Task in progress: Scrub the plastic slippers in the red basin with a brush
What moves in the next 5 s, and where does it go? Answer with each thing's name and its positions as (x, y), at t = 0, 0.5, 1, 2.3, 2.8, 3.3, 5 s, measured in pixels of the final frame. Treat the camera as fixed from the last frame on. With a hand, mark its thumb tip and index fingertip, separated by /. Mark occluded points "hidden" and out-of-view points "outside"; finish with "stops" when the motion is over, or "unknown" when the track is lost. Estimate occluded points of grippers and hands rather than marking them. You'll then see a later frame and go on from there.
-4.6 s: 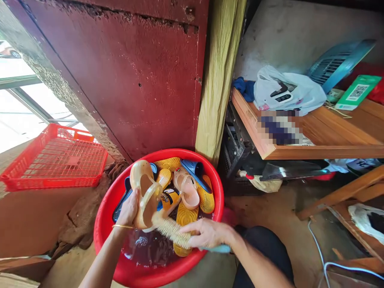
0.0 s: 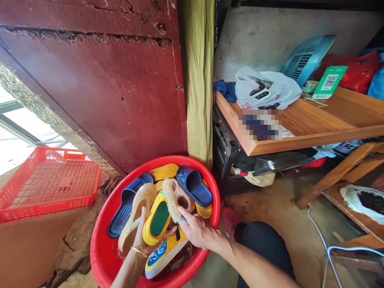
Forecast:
scrub brush with blue handle: (175, 208) (182, 220) (185, 218) (203, 193) (203, 196) (205, 190) (195, 182)
yellow slipper with green insole: (158, 218) (169, 211) (153, 200) hidden hidden (160, 215) (160, 215)
navy blue slide: (194, 186) (194, 186) (194, 186) (194, 186) (194, 186) (192, 188) (148, 186)
left hand: (155, 209)/(164, 206) (171, 215)/(177, 209) (152, 201)/(150, 194) unknown
right hand: (182, 227)/(176, 209) (181, 225)/(175, 210) (196, 233)/(186, 217) (205, 205)/(202, 196) (212, 213)/(202, 204) (213, 203)/(203, 194) (199, 193)/(197, 183)

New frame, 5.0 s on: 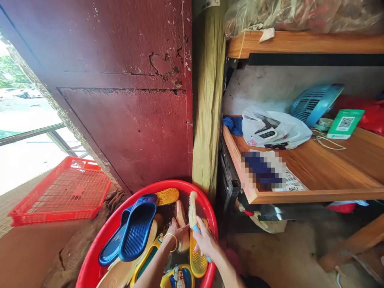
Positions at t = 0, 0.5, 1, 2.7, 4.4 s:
scrub brush with blue handle: (193, 218) (185, 212) (184, 213) (176, 260) (205, 220)
beige clog with heel strap: hidden hidden (170, 267) hidden (195, 247)
right hand: (196, 232)/(196, 218) (192, 237)/(186, 221) (191, 235)/(186, 221) (179, 268)/(168, 256) (210, 232)/(207, 219)

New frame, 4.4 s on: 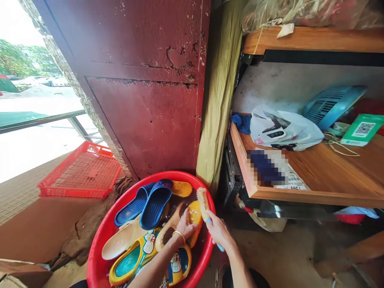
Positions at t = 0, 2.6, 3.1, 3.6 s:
scrub brush with blue handle: (205, 210) (179, 251) (179, 238) (193, 223)
yellow slipper with green insole: hidden (172, 214) (180, 218) (176, 220)
right hand: (209, 222)/(207, 210) (188, 266)/(175, 254) (183, 249)/(177, 252) (200, 240)/(191, 232)

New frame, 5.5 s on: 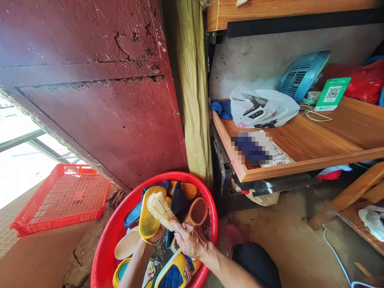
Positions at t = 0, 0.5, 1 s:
scrub brush with blue handle: (164, 213) (178, 195) (197, 187)
right hand: (176, 238)/(170, 221) (186, 217)/(181, 204) (201, 204)/(198, 189)

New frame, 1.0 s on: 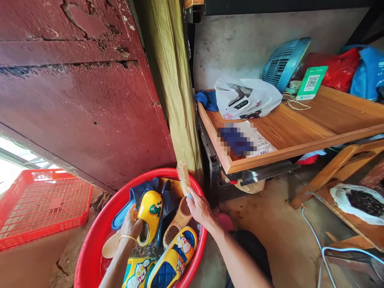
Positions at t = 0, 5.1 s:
scrub brush with blue handle: (185, 182) (182, 189)
yellow slipper with green insole: (149, 217) (126, 224)
right hand: (189, 199)/(187, 185) (182, 204)/(181, 191)

